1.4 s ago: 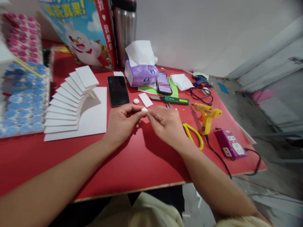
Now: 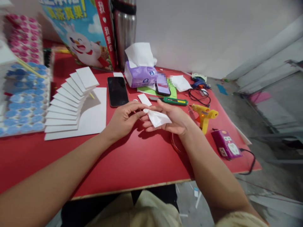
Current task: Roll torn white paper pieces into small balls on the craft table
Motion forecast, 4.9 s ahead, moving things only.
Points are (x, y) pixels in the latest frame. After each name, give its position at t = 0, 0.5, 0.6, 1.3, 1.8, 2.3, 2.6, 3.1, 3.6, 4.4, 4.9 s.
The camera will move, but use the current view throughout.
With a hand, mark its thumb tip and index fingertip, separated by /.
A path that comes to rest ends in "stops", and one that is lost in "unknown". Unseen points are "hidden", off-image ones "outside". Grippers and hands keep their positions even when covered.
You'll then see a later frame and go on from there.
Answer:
left hand: (146, 111)/(151, 110) (147, 110)/(152, 109) (147, 110)/(151, 109) (149, 115)/(146, 112) (148, 118)/(147, 114) (145, 112)/(149, 109) (146, 112)/(151, 110) (148, 111)/(150, 110) (150, 113)/(148, 111) (148, 114)/(150, 109) (148, 111)/(148, 109)
right hand: (155, 100)/(145, 112) (148, 110)/(147, 115) (146, 111)/(147, 116) (148, 115)/(147, 121) (148, 116)/(145, 121) (148, 106)/(145, 115) (151, 107)/(143, 112) (148, 110)/(143, 109) (148, 112)/(151, 116) (148, 114)/(147, 118) (148, 107)/(147, 112)

